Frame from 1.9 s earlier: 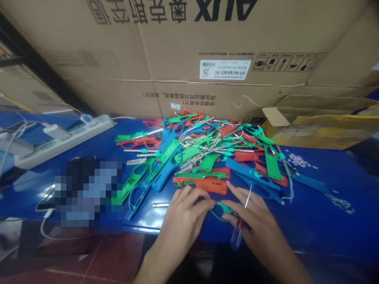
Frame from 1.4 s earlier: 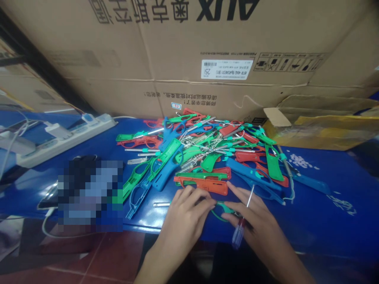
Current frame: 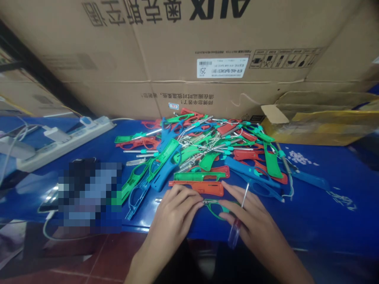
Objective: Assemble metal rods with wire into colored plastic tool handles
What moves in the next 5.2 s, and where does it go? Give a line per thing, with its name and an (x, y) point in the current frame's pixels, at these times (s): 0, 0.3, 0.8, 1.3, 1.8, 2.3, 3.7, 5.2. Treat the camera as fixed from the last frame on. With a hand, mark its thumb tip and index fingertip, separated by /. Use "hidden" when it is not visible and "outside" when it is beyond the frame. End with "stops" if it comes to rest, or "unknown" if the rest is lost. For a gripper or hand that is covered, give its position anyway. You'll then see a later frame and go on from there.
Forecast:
screwdriver with clear handle: (239, 219) (239, 220) (244, 220) (286, 173) (221, 136) (202, 133) hidden (278, 226)
green handle half with trigger: (219, 207) (219, 208) (223, 209) (229, 209) (229, 210) (227, 210) (235, 206) (235, 206)
metal rod with wire and teal collar: (160, 200) (160, 199) (159, 201) (160, 200) (160, 201) hidden (176, 200) (176, 200)
small translucent lighter cartridge: hidden hidden hidden hidden hidden hidden (198, 199) (219, 204)
left hand: (200, 203)/(206, 202) (200, 201)/(205, 201) (201, 204)/(205, 203) (203, 207)/(205, 195) (202, 211)/(206, 200) (191, 201)/(197, 196) (197, 201)/(204, 196) (214, 208)/(228, 197)
right hand: (225, 213)/(218, 204) (226, 212)/(218, 203) (227, 214)/(221, 202) (264, 162)/(258, 155) (208, 140)/(207, 135) (195, 138)/(193, 131) unknown

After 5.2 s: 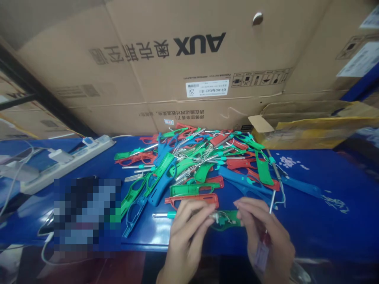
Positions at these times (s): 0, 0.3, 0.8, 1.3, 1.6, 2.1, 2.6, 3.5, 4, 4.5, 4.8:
screwdriver with clear handle: (266, 234) (261, 231) (258, 233) (255, 239) (255, 240) (257, 241) (259, 242) (257, 240) (264, 238) (256, 252) (254, 254)
small translucent lighter cartridge: (210, 215) (218, 218) (219, 219) (221, 224) (220, 224) (220, 224) (220, 224) (220, 223) (210, 225) (223, 233) (226, 243)
left hand: (207, 221)/(218, 208) (211, 223)/(224, 211) (212, 224)/(227, 210) (210, 226)/(227, 215) (208, 226)/(225, 217) (208, 225)/(225, 216) (210, 228)/(227, 218) (211, 227)/(227, 217) (209, 230)/(218, 219) (224, 249)/(222, 225) (219, 239)/(221, 241)
right hand: (239, 211)/(234, 207) (231, 213)/(231, 207) (229, 217)/(228, 214) (234, 225)/(229, 228) (232, 226)/(226, 221) (232, 225)/(230, 222) (234, 226)/(233, 227) (235, 227)/(231, 231) (236, 220)/(233, 205) (226, 246)/(220, 237) (223, 248)/(221, 245)

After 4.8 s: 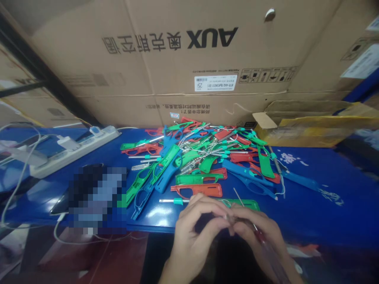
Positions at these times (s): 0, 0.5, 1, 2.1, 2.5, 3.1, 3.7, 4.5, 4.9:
screwdriver with clear handle: (258, 231) (274, 238) (278, 219) (269, 220) (261, 221) (260, 220) (259, 219) stops
green handle half with trigger: (235, 204) (235, 204) (234, 207) (232, 211) (226, 210) (224, 210) stops
metal rod with wire and teal collar: (178, 201) (178, 201) (176, 200) (167, 203) (173, 205) (171, 205) stops
small translucent lighter cartridge: (232, 221) (247, 227) (252, 204) (247, 208) (239, 207) (239, 205) stops
left hand: (226, 217)/(229, 218) (246, 236)/(243, 222) (235, 201)/(231, 203) (226, 197)/(225, 202) (222, 202)/(229, 203) (221, 201)/(226, 203) (222, 203)/(226, 205) (224, 206)/(228, 206) (224, 204)/(227, 201)
right hand: (229, 226)/(226, 225) (247, 234)/(241, 221) (251, 208)/(248, 201) (245, 211)/(242, 204) (239, 213)/(235, 206) (238, 211)/(235, 202) (237, 211)/(233, 203) (236, 213)/(230, 207) (237, 212)/(231, 204)

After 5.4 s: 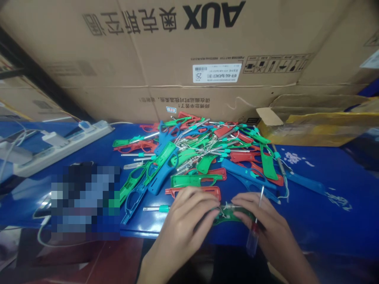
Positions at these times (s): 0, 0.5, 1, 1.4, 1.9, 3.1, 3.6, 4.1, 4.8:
left hand: (217, 212)/(224, 205) (214, 222)/(213, 201) (214, 221)/(212, 206) (216, 221)/(214, 206) (217, 221)/(215, 206) (231, 232)/(231, 212) (229, 225)/(229, 215) stops
right hand: (236, 211)/(231, 203) (238, 210)/(232, 206) (238, 211)/(231, 205) (246, 211)/(232, 206) (252, 211)/(232, 206) (258, 212)/(235, 210) (258, 215)/(235, 214) (257, 216)/(235, 211) (247, 216)/(235, 212)

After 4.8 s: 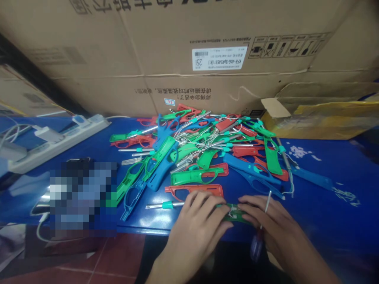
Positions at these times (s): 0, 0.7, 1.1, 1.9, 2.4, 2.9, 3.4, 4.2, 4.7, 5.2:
screwdriver with clear handle: (261, 227) (268, 248) (265, 238) (229, 240) (226, 241) (229, 240) (255, 227) (321, 170) (266, 221) (259, 214)
green handle half with trigger: (230, 214) (230, 212) (223, 208) (224, 205) (223, 204) (224, 203) (223, 207) (226, 207) (224, 214) (223, 210)
metal rod with wire and teal collar: (168, 205) (168, 205) (154, 210) (149, 210) (149, 211) (151, 207) (151, 206) hidden hidden hidden
small translucent lighter cartridge: (240, 211) (241, 211) (241, 206) (246, 202) (246, 202) (246, 202) (246, 202) (246, 202) hidden hidden
green handle cover half: (271, 154) (271, 154) (271, 154) (271, 154) (271, 154) (271, 154) (271, 154) (287, 149) (226, 210) (224, 207)
left hand: (232, 221)/(231, 211) (232, 222)/(234, 211) (206, 222)/(206, 202) (193, 205)/(200, 197) (193, 205)/(200, 199) (195, 204)/(202, 200) stops
right hand: (251, 214)/(238, 210) (253, 228)/(241, 219) (254, 224)/(240, 215) (219, 224)/(204, 215) (217, 224)/(203, 213) (218, 224)/(205, 215) (241, 207)/(237, 195) (317, 163)/(307, 153) (249, 214)/(241, 199) (246, 209)/(238, 196)

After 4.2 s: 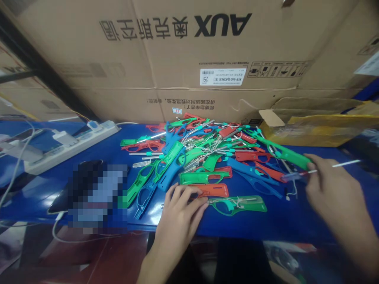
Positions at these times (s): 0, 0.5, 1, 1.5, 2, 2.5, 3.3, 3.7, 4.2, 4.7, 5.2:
screwdriver with clear handle: (314, 171) (268, 216) (261, 211) (261, 211) (261, 212) (260, 213) (259, 216) (259, 216) (257, 228) (256, 225) (256, 222)
green handle half with trigger: (232, 204) (231, 211) (229, 209) (229, 208) (229, 208) (229, 209) (229, 209) (228, 210) (226, 217) (225, 214) (225, 213)
metal rod with wire and teal collar: hidden hidden hidden hidden (163, 206) (164, 204) (165, 202) (163, 204) (165, 202) (167, 198) (167, 202)
green handle cover half: (284, 153) (233, 207) (230, 204) (230, 204) (231, 204) (231, 205) (231, 205) (230, 206) (227, 211) (227, 208) (227, 208)
left hand: (205, 203)/(210, 201) (203, 204)/(210, 202) (204, 205)/(209, 201) (205, 206)/(209, 200) (207, 203)/(211, 198) (204, 205)/(209, 198) (203, 204)/(210, 196) (207, 207)/(211, 198) (206, 204)/(210, 202) (207, 201)/(211, 198) (217, 215)/(213, 198)
right hand: (310, 165)/(301, 157) (253, 211)/(245, 198) (250, 208)/(242, 196) (250, 207)/(241, 196) (249, 209)/(242, 196) (250, 210)/(240, 198) (250, 212)/(238, 197) (250, 213)/(239, 200) (248, 224)/(236, 208) (246, 224)/(236, 208) (247, 219)/(237, 204)

